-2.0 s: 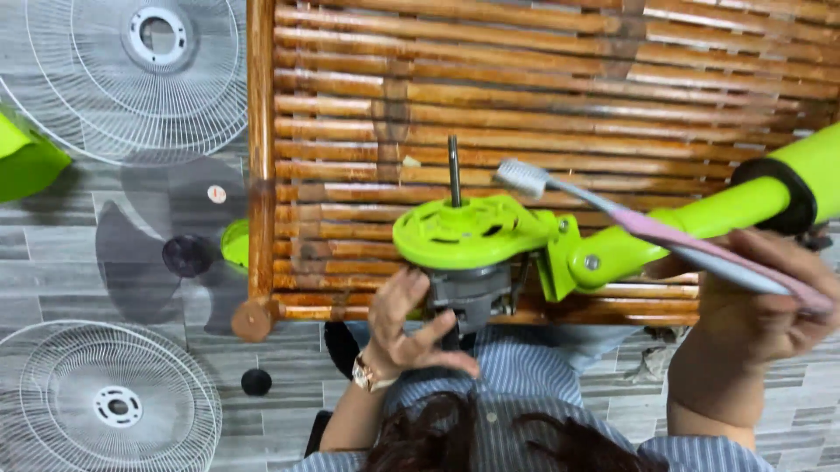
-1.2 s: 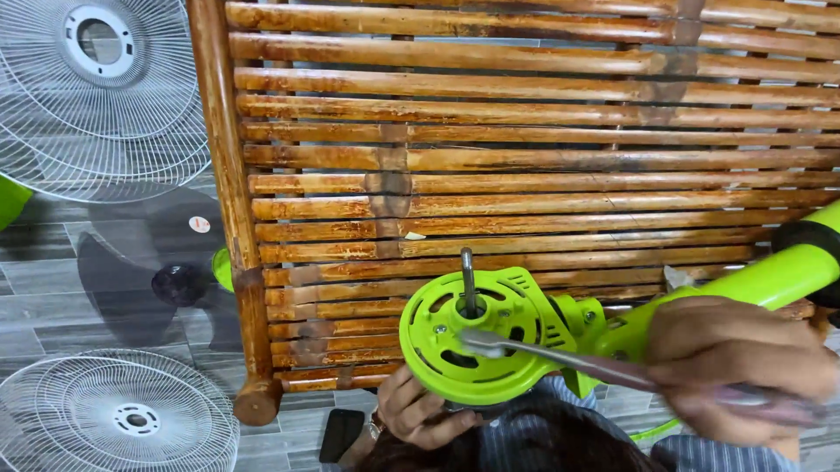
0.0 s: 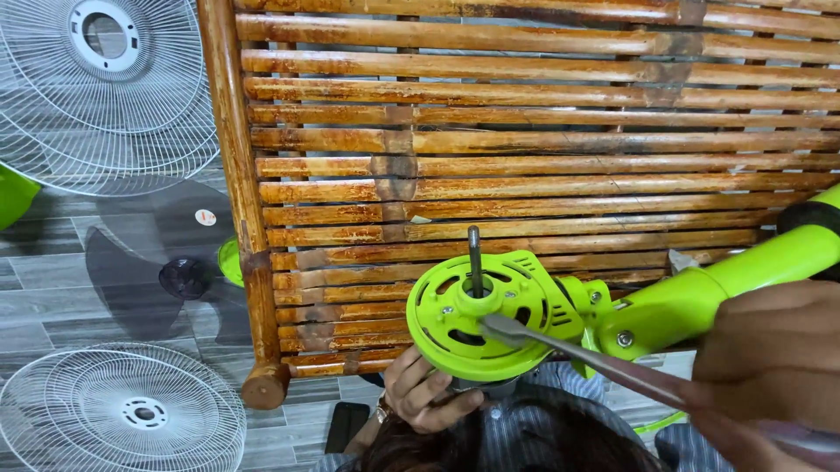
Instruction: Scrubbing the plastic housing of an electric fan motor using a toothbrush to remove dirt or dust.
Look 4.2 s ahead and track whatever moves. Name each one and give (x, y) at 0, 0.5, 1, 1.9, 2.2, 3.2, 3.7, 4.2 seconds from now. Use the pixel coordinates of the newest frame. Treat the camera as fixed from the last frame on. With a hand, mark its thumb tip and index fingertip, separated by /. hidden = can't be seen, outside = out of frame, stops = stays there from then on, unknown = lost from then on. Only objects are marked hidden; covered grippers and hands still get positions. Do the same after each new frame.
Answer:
pink and gray toothbrush: (656, 385) (638, 373) (627, 362) (606, 364) (649, 387) (605, 346) (646, 380) (683, 383)
right hand: (665, 424)/(663, 413) (655, 400)/(651, 395) (655, 392)/(659, 388) (623, 423)/(641, 388) (669, 448)/(672, 416) (637, 389)/(627, 360) (683, 397)/(628, 360) (731, 435)/(709, 402)

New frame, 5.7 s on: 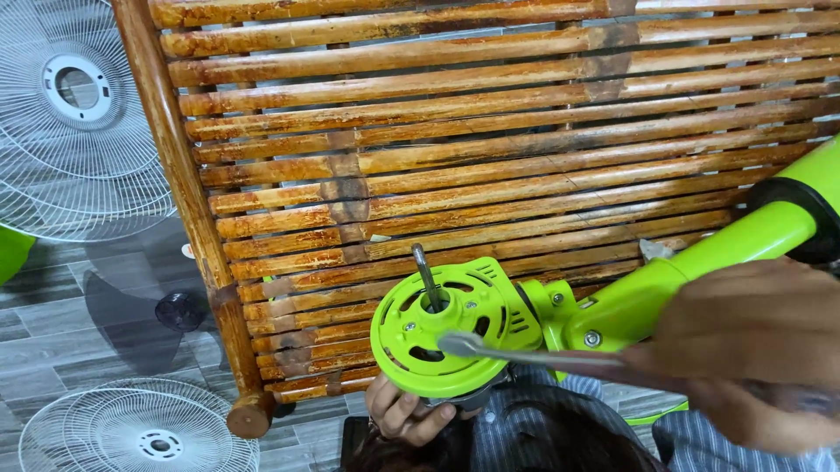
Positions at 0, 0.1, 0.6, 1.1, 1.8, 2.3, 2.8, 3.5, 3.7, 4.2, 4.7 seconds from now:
pink and gray toothbrush: (610, 367) (607, 353) (603, 379) (506, 384) (507, 386) (506, 391) (607, 418) (663, 347) (610, 360) (513, 417) (476, 415)
green fan body with motor: (593, 330) (594, 325) (596, 329) (591, 312) (591, 315) (595, 320) (591, 328) (589, 337) (590, 329) (587, 338) (578, 330)
left hand: (478, 403)/(450, 404) (478, 403)/(452, 404) (476, 405)/(457, 406) (479, 407)/(462, 404) (481, 404)/(463, 404) (480, 404)/(465, 404) (474, 383)/(461, 385) (482, 390)/(458, 387) (484, 388)/(460, 385) (480, 388)/(467, 388) (482, 387)/(469, 387)
right hand: (688, 380)/(628, 369) (685, 371)/(645, 352) (671, 441)/(640, 394) (549, 450)/(528, 386) (567, 441)/(557, 402) (553, 435)/(556, 415) (644, 449)/(638, 445) (742, 400)/(709, 363) (692, 397)/(653, 371) (545, 437)/(530, 435) (499, 433)/(507, 444)

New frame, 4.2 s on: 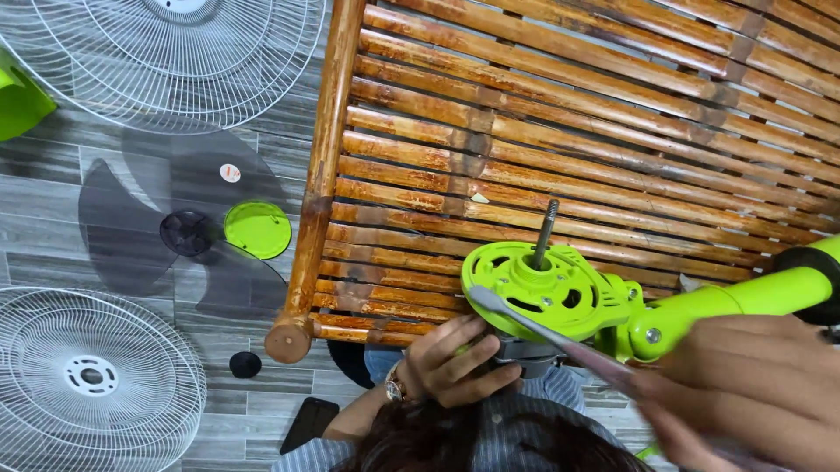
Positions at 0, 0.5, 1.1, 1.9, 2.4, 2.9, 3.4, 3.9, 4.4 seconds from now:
pink and gray toothbrush: (610, 372) (569, 369) (612, 410) (733, 309) (724, 304) (730, 308) (724, 309) (736, 309) (653, 388)
green fan body with motor: (652, 328) (645, 320) (634, 336) (609, 328) stops
left hand: (519, 370)/(519, 362) (521, 370)/(522, 361) (521, 385)/(514, 366) outside outside outside outside outside (487, 397)/(473, 352)
right hand: (641, 393)/(634, 386) (594, 387)/(602, 397) (626, 434)/(630, 423) (753, 379)/(743, 343) (748, 387)/(731, 333) (762, 389)/(746, 335) (759, 391)/(741, 338) (764, 390)/(746, 337) (655, 439)/(677, 424)

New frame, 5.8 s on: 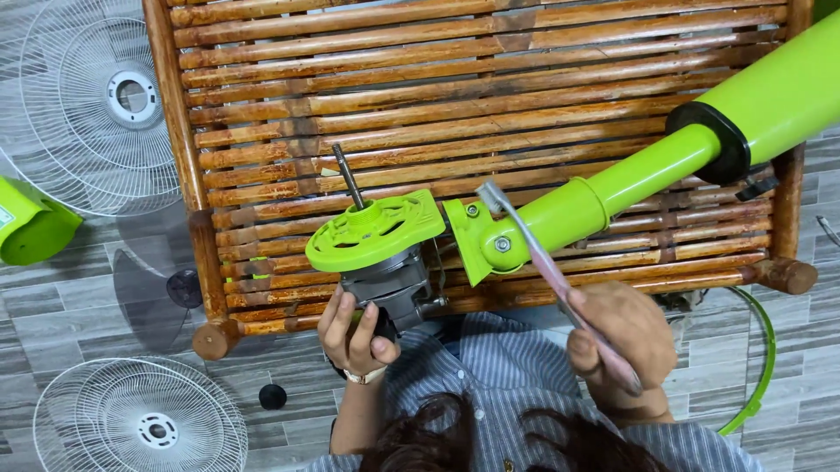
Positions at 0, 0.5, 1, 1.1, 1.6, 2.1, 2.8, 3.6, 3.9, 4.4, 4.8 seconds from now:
pink and gray toothbrush: (558, 285) (523, 282) (545, 300) (557, 305) (568, 305) (642, 195) (494, 108) (504, 109) (505, 108) (498, 80) (487, 102)
right hand: (567, 331)/(568, 306) (528, 322)/(536, 298) (562, 331)/(573, 329) (576, 329)/(583, 336) (590, 329)/(599, 341) (687, 180)/(661, 177) (494, 50)/(485, 61) (507, 53)/(503, 70) (511, 49)/(502, 60) (501, 9)/(496, 34) (478, 27)/(489, 71)

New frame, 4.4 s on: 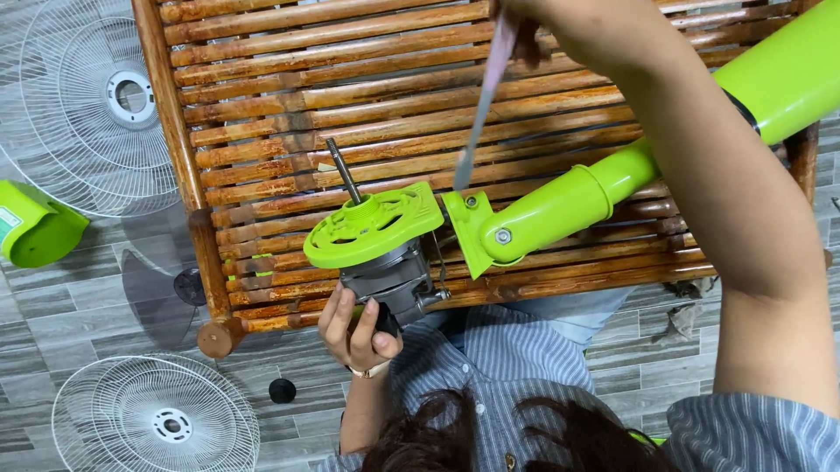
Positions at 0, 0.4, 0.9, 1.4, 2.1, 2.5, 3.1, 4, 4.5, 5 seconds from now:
pink and gray toothbrush: (493, 72) (483, 96) (487, 88) (502, 70) (512, 294) (518, 341) (510, 348) (541, 362) (616, 355) (689, 349)
left hand: (378, 337)/(374, 301) (379, 336)/(374, 301) (378, 335)/(373, 301) (431, 329)/(415, 316) (477, 278)/(465, 272) stops
right hand: outside/(490, 23) (470, 17)/(485, 62) (477, 10)/(487, 58) (520, 25)/(536, 54) (530, 330)/(537, 342) (530, 366)/(540, 383) (517, 379)/(528, 395) (548, 387)/(567, 408) (614, 366)/(630, 380) (740, 371)/(750, 342)

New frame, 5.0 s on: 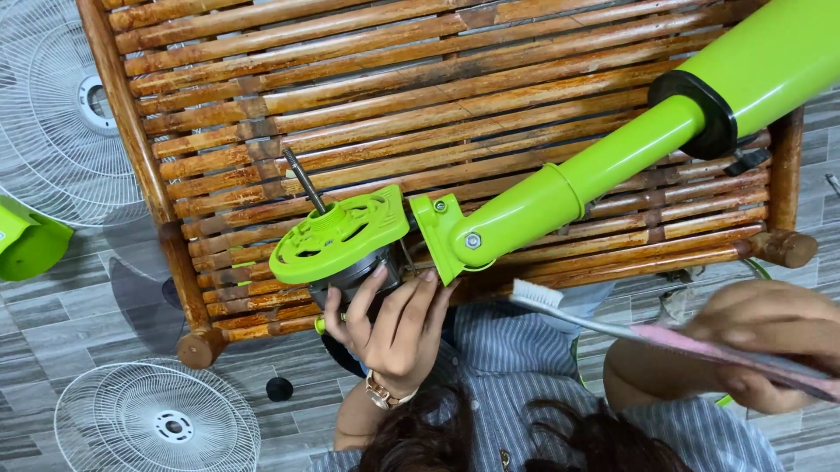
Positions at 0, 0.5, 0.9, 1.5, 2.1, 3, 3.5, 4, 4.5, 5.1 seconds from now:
pink and gray toothbrush: (669, 341) (622, 228) (616, 208) (524, 96) (523, 106) (529, 268) (508, 268) (527, 257) (506, 270) (532, 282)
right hand: (721, 363)/(730, 333) (637, 213)/(660, 226) (628, 190)/(649, 206) (511, 73)/(529, 81) (502, 93)/(527, 97) (537, 278)/(548, 280) (520, 270)/(554, 291) (527, 262)/(559, 283) (514, 273)/(546, 293) (539, 286)/(567, 311)

